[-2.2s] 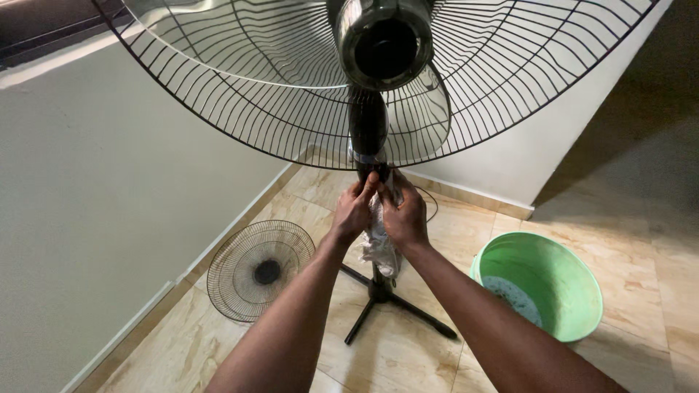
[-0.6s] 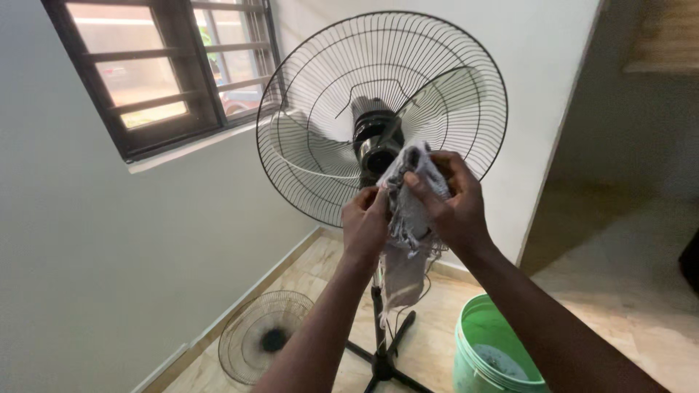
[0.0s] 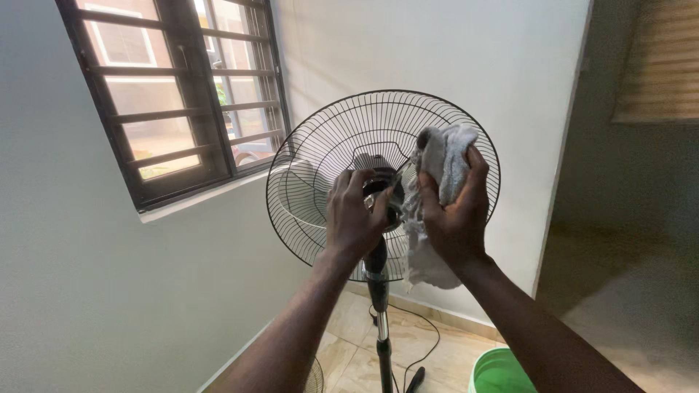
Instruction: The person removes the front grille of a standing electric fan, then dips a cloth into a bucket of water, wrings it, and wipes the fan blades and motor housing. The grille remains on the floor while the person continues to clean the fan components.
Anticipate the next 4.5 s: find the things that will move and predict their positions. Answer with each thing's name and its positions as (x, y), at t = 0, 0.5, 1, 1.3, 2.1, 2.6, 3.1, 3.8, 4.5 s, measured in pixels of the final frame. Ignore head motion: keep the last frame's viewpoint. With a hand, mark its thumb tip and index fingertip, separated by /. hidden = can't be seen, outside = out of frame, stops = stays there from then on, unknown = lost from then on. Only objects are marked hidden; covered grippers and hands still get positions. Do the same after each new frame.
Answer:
grey cleaning cloth: (437, 196) (403, 216) (420, 210) (444, 192) (449, 191) (417, 220) (463, 195) (445, 201) (476, 217)
left hand: (384, 189)/(376, 177) (386, 209)/(382, 194) (394, 208)/(389, 199) (392, 212)/(385, 197) (399, 210)/(391, 185) (396, 215)/(391, 192) (396, 212)/(387, 188) (399, 212)/(389, 187) (349, 206)/(322, 194)
right hand: (422, 178)/(459, 143) (394, 208)/(372, 163) (412, 191)/(387, 155) (427, 178)/(412, 136) (452, 168)/(452, 122) (404, 196)/(386, 168) (442, 165)/(431, 130) (426, 174)/(405, 147) (476, 190)/(469, 158)

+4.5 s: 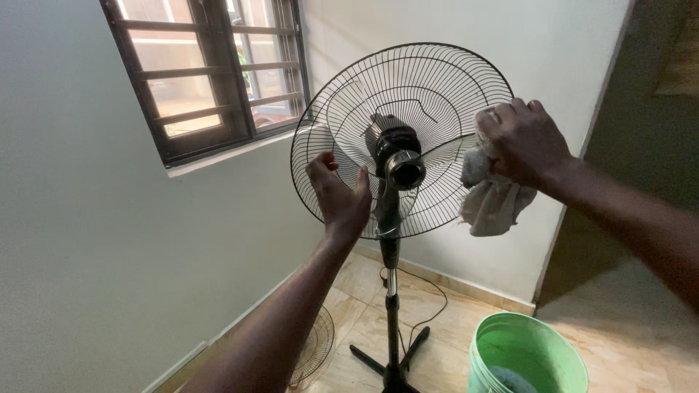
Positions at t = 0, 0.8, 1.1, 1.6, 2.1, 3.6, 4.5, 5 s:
grey cleaning cloth: (489, 186) (381, 151) (370, 177) (373, 171) (384, 149) (393, 192) (413, 192) (416, 194)
left hand: (362, 169)/(334, 156) (332, 107)/(376, 117) (337, 99)/(380, 116) (352, 101)/(387, 115) (363, 100)/(382, 95) (348, 91)/(386, 123) (389, 162)/(396, 166) (396, 161)/(399, 170)
right hand: (492, 159)/(487, 124) (381, 116)/(421, 88) (364, 165)/(373, 122) (364, 139)/(370, 100) (369, 113)/(384, 74) (392, 185)/(387, 145) (408, 194)/(422, 151) (410, 199)/(426, 157)

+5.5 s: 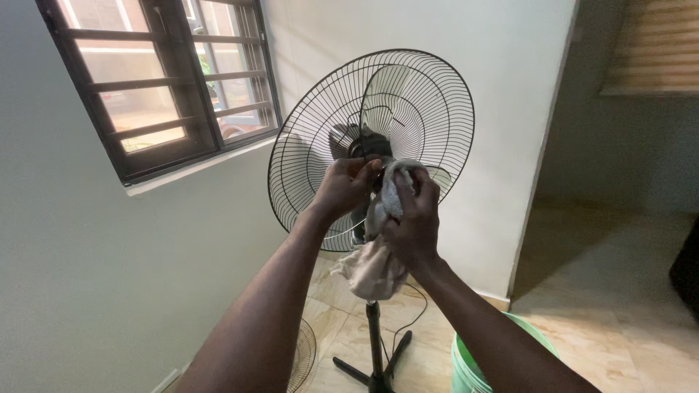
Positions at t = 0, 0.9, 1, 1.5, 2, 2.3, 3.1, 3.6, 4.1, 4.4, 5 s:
grey cleaning cloth: (379, 235) (391, 232) (396, 232) (416, 232) (419, 214) (411, 226) (432, 241) (464, 246) (441, 262) (390, 212) (355, 250)
left hand: (378, 165)/(383, 168) (369, 168)/(375, 164) (368, 166)/(372, 175) (363, 168)/(370, 166) (362, 166)/(370, 166) (356, 165)/(364, 165) (360, 167)/(367, 166) (355, 165)/(362, 163) (371, 167)/(374, 162) (386, 167)/(390, 166) (402, 160)/(392, 170)
right hand: (385, 216)/(395, 173) (389, 220)/(391, 177) (408, 211)/(416, 168) (411, 206)/(407, 161) (414, 199)/(408, 163) (423, 195)/(410, 160) (427, 203)/(425, 174) (470, 224)/(468, 191) (454, 208)/(481, 201) (418, 180)/(447, 173) (353, 254)/(360, 223)

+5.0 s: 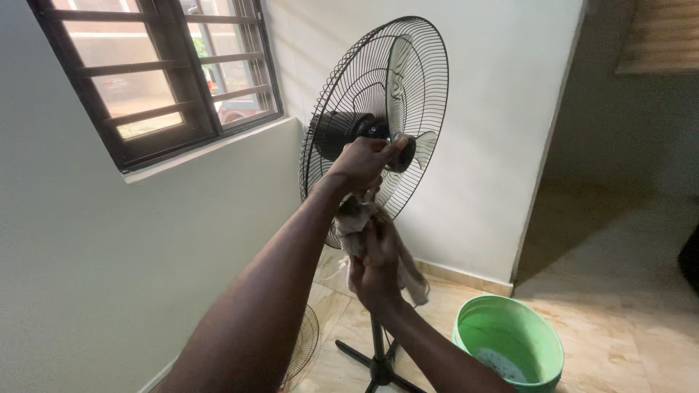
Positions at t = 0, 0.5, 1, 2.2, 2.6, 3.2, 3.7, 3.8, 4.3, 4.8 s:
grey cleaning cloth: (358, 235) (365, 243) (381, 245) (407, 242) (403, 258) (416, 260) (430, 258) (421, 251) (381, 141) (384, 153)
black standing fan with clear blades: (393, 150) (396, 151) (395, 150) (380, 158) (380, 158) (380, 158) (380, 158) (380, 158) (372, 163) (389, 163)
left hand: (407, 140)/(396, 151) (408, 142)/(398, 153) (402, 143)/(395, 151) (383, 244)/(370, 236) (378, 232)/(392, 237) (401, 206)/(413, 219) (414, 198)/(414, 206) (388, 183)/(384, 194) (318, 89)/(355, 116) (343, 89)/(366, 113)
right hand: (356, 239)/(363, 207) (361, 211)/(367, 195) (388, 193)/(396, 175) (433, 199)/(426, 200) (443, 216)/(444, 226) (445, 226)/(439, 216) (434, 232)/(429, 219) (432, 221)/(430, 208) (367, 119)/(417, 98) (377, 136)/(400, 99)

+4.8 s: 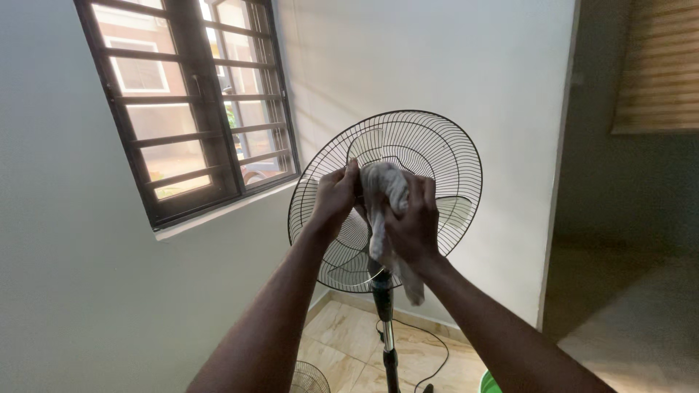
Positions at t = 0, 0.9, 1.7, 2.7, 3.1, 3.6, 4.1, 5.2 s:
grey cleaning cloth: (387, 213) (382, 195) (395, 150) (438, 148) (394, 161) (409, 151) (465, 176) (405, 150)
left hand: (351, 160)/(370, 179) (348, 162)/(346, 176) (340, 133)/(350, 130) (338, 130)/(349, 130) (345, 132)/(358, 131) (340, 131)/(348, 139) (330, 136)/(332, 147) (340, 124)/(353, 124)
right hand: (380, 199)/(398, 169) (369, 177)/(380, 141) (383, 136)/(372, 100) (419, 129)/(425, 89) (370, 145)/(360, 103) (395, 133)/(390, 94) (458, 145)/(474, 113) (394, 127)/(389, 92)

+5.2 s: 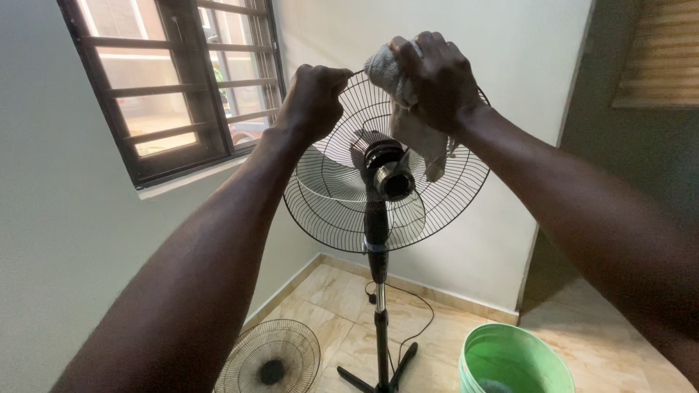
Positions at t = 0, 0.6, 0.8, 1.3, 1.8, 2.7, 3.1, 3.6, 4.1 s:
grey cleaning cloth: (408, 111) (454, 120) (472, 139) (474, 165) (491, 154) (378, 178) (379, 193) (382, 200) (375, 190)
left hand: (339, 81)/(353, 81) (335, 81)/(346, 93) (334, 84)/(344, 92) (336, 83)/(349, 88) (327, 86)/(339, 66) (349, 90)/(360, 119) (357, 89)/(365, 120) stops
right hand: (397, 86)/(396, 44) (457, 94)/(473, 54) (476, 113)/(503, 82) (475, 139)/(511, 119) (487, 131)/(520, 104) (370, 149)/(384, 119) (371, 169)/(378, 136) (378, 188)/(373, 150) (366, 174)/(371, 137)

